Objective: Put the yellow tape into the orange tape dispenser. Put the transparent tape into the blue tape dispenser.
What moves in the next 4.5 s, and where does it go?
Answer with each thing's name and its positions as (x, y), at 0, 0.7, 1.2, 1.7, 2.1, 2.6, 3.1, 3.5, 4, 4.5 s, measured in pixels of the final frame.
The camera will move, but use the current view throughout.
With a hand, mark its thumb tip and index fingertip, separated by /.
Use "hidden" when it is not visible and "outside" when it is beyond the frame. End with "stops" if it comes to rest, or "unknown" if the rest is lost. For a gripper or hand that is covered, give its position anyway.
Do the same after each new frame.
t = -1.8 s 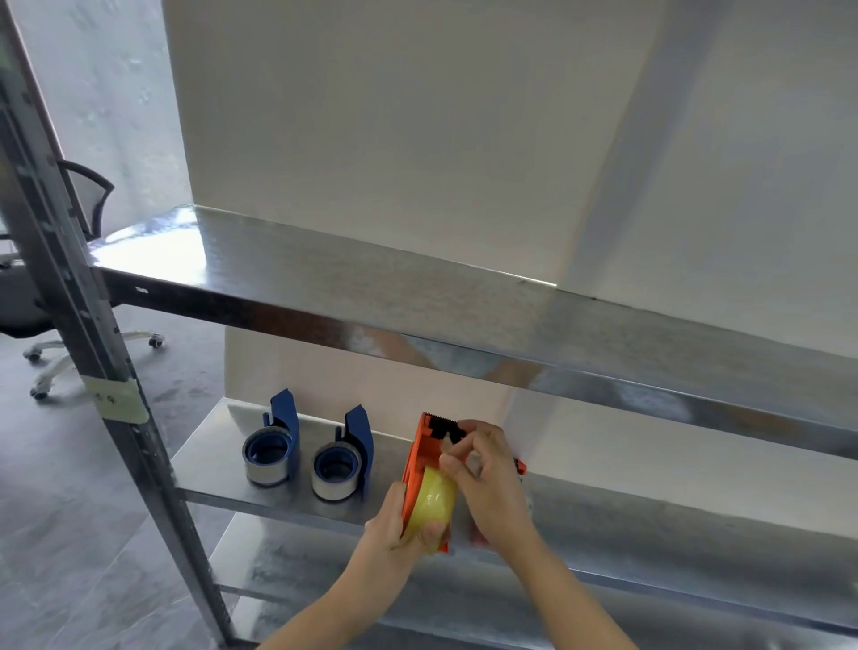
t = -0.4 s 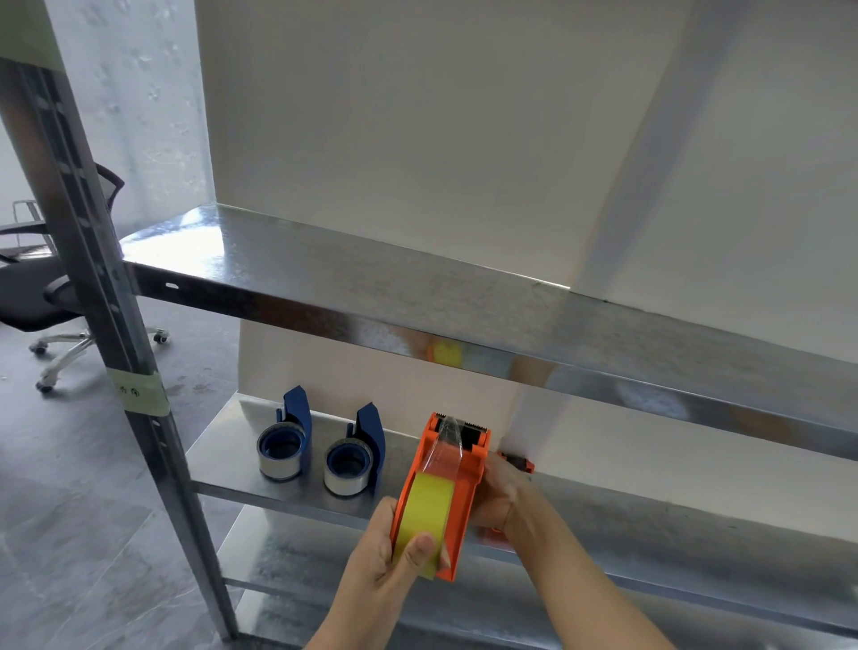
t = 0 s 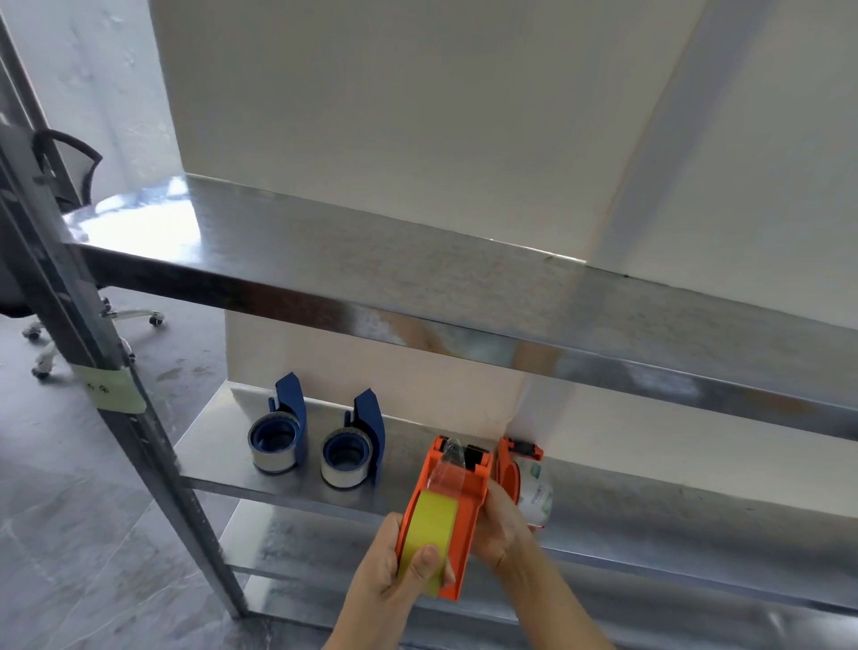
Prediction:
orange tape dispenser with yellow tape: (441, 520) (454, 474) (453, 469) (453, 466) stops
used-up whitish tape roll: (345, 461) (345, 461) (345, 461) (345, 461) (345, 461) (348, 455) (371, 444) (373, 450) (390, 449) (445, 459)
left hand: (445, 540)/(433, 530) (458, 458)/(459, 465) (456, 452)/(458, 457) (453, 463)/(451, 472) (378, 475)/(383, 469) (314, 472)/(311, 466) (345, 456)/(350, 465) (335, 463)/(339, 465) (346, 466)/(344, 474) (349, 468)/(347, 461)
right hand: (458, 463)/(430, 472) (454, 480)/(448, 472) (469, 480)/(462, 476) (455, 479)/(458, 465) (452, 468)/(468, 448) (346, 468)/(346, 464) (356, 463)/(353, 455) (364, 465)/(363, 468) (384, 462)/(382, 472) (441, 478)/(440, 473)

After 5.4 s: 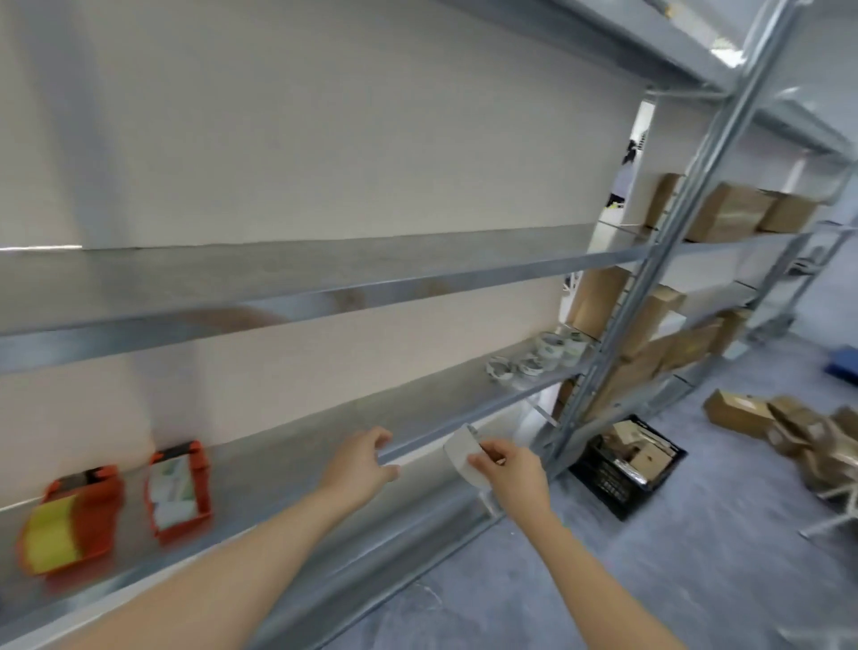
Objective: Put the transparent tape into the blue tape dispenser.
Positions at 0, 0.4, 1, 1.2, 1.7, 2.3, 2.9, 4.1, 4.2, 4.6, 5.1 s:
used-up whitish tape roll: (468, 456) (592, 444) (603, 367) (603, 362) (603, 344) (594, 334) (555, 347) hidden hidden hidden hidden
transparent tape roll with printed core: (550, 348) (550, 348) (550, 348) (550, 348) (550, 345) (531, 345) (508, 328) (418, 451) (395, 479) (281, 592) (49, 609)
left hand: (408, 471)/(396, 439) (532, 450)/(520, 421) (552, 370)/(543, 355) (558, 365)/(548, 351) (568, 347)/(559, 337) (552, 341)/(547, 338) (533, 328)/(532, 329) (474, 458)/(466, 458) (446, 500)/(442, 489) (337, 627)/(339, 589) outside/(77, 609)
right hand: (480, 457)/(487, 468) (596, 443)/(605, 452) (605, 366)/(607, 371) (607, 360)/(610, 365) (608, 345)/(610, 348) (598, 339)/(597, 338) (560, 353)/(556, 352) (462, 424)/(447, 414) (436, 448)/(421, 446) (301, 539)/(289, 559) (27, 552)/(7, 576)

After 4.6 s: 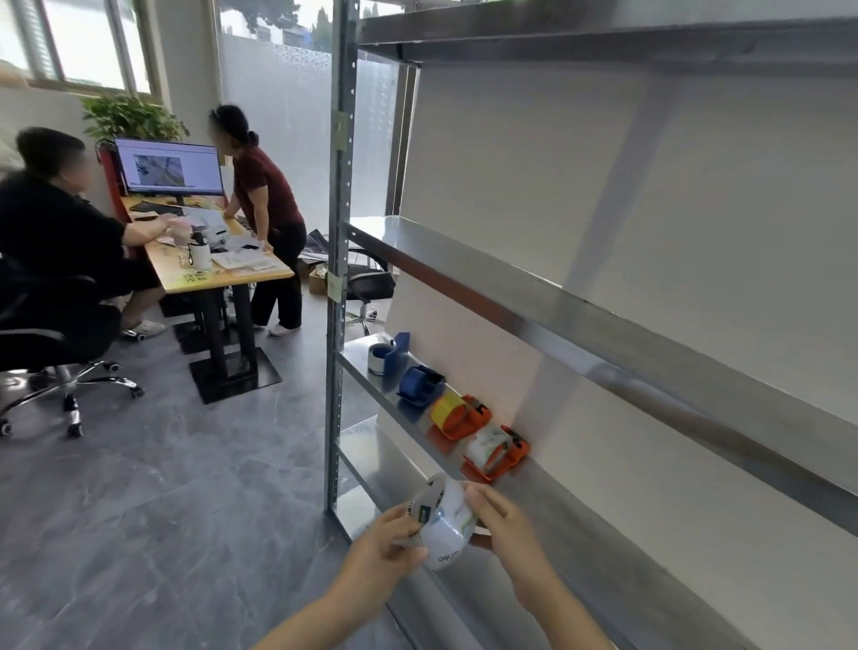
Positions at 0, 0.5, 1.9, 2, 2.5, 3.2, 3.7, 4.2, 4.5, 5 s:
blue tape dispenser: (421, 386) (421, 386) (414, 376) (411, 377) (407, 363) (399, 328) (398, 313) (392, 300) (386, 296) (380, 306)
transparent tape roll with printed core: (441, 520) (411, 405) (412, 364) (412, 365) (409, 367) (392, 339) (389, 325) (382, 310) (377, 303) (367, 311)
left hand: (422, 555)/(442, 538) (394, 431)/(409, 414) (403, 378)/(413, 381) (400, 379)/(410, 382) (402, 365)/(396, 369) (390, 350)/(388, 348) (387, 331)/(385, 334) (379, 316)/(381, 321) (370, 310)/(375, 317) (358, 326)/(366, 325)
right hand: (464, 492)/(449, 490) (426, 385)/(418, 387) (408, 376)/(419, 373) (407, 379)/(419, 375) (408, 379)/(417, 375) (405, 337)/(413, 333) (405, 317)/(405, 316) (422, 301)/(415, 302) (426, 299)/(422, 309) (420, 305)/(418, 306)

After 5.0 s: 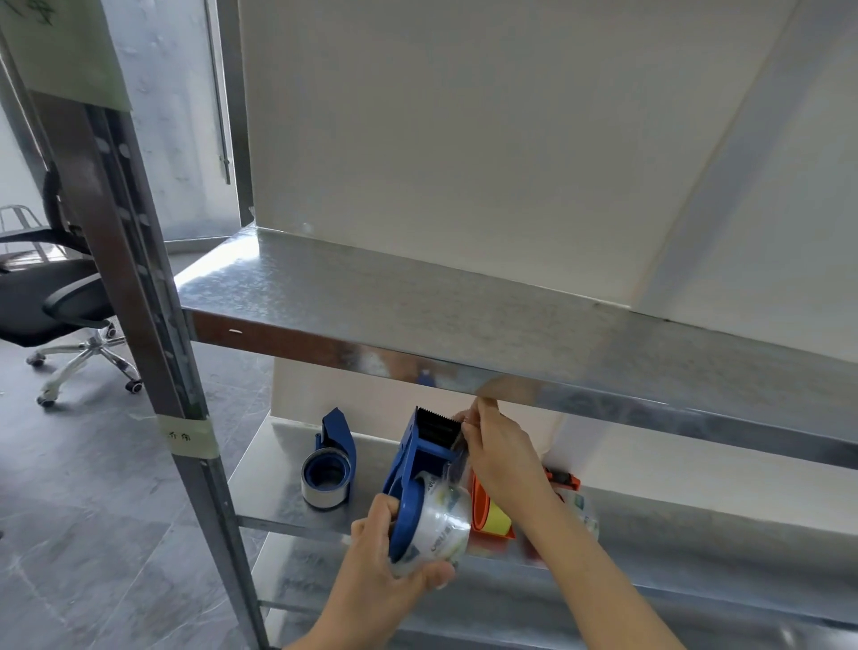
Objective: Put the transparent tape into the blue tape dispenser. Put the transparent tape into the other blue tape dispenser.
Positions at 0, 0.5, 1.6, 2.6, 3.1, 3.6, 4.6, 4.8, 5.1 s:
blue tape dispenser: (418, 474) (399, 464) (414, 509) (397, 494) (404, 490) (418, 490) (418, 473) stops
transparent tape roll with printed core: (437, 521) (409, 509) (385, 550) (366, 523) (388, 505) (406, 500) (410, 478) stops
left hand: (454, 573)/(412, 527) (424, 553)/(402, 523) (404, 583)/(406, 533) (378, 535)/(386, 513) (399, 497)/(408, 490) (407, 498)/(407, 503) (412, 472)/(406, 474) (389, 479)/(382, 471) (315, 464)/(312, 457)
right hand: (464, 420)/(463, 423) (436, 452)/(448, 441) (451, 396)/(450, 425) (394, 464)/(374, 477) (398, 474)/(403, 469) (411, 471)/(417, 469) (412, 502)/(419, 481) (413, 504)/(422, 482) (415, 502)/(430, 480)

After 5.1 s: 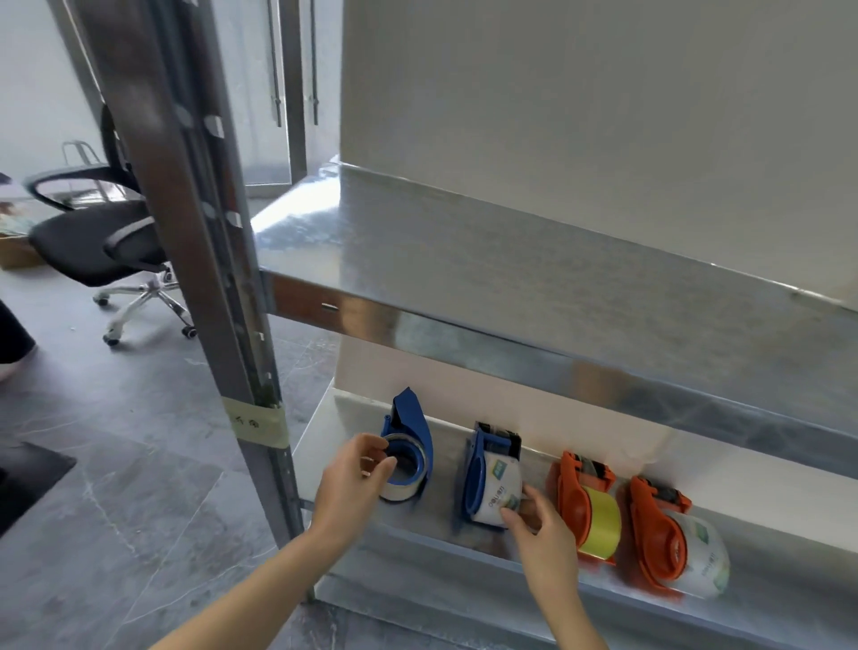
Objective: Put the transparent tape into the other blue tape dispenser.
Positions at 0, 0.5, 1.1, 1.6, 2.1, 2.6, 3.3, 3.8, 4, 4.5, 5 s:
blue tape dispenser: (406, 445) (401, 442) (416, 438) (406, 469) (398, 468) stops
used-up whitish tape roll: (399, 469) (391, 465) (401, 458) (423, 465) (451, 455) (647, 548) outside outside outside outside outside
left hand: (391, 457)/(388, 449) (355, 460)/(348, 452) (374, 478)/(367, 455) (396, 471)/(392, 466) (383, 489)/(373, 460) (541, 503)/(546, 452) outside outside outside outside outside
right hand: (501, 511)/(518, 485) (366, 496)/(377, 459) (393, 476)/(399, 468) (413, 473)/(415, 461) (445, 472)/(446, 454) (653, 583)/(659, 553) outside unknown

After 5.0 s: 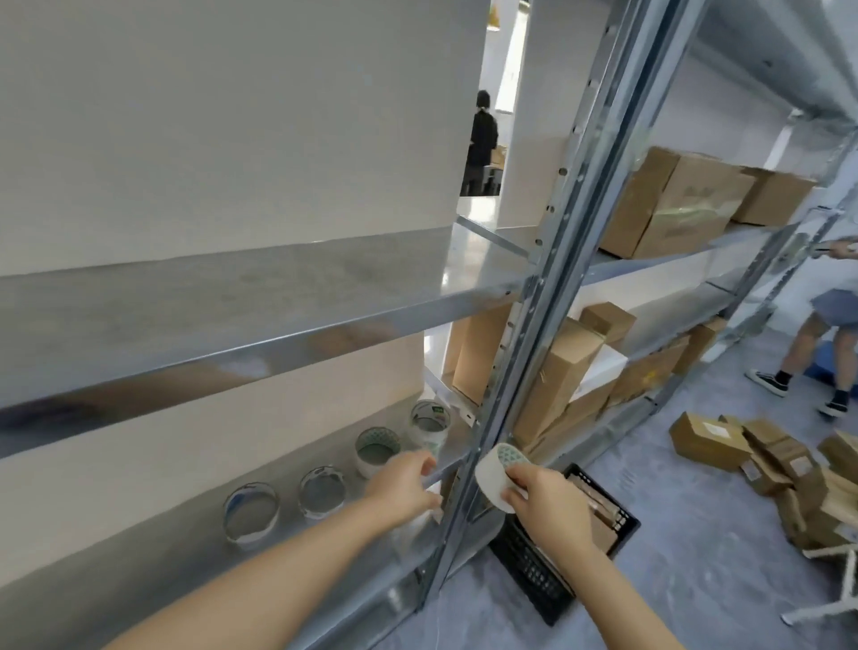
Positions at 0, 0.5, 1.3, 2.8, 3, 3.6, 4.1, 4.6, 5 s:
used-up whitish tape roll: (503, 476) (487, 432) (473, 425) hidden hidden hidden hidden hidden hidden
transparent tape roll with printed core: (429, 422) (431, 425) (424, 413) outside outside hidden hidden hidden hidden
left hand: (441, 496)/(437, 463) (440, 448)/(431, 424) (419, 414)/(424, 410) outside unknown
right hand: (507, 488)/(509, 485) (486, 443)/(492, 445) (477, 441)/(483, 439) (38, 609)/(3, 616) outside unknown

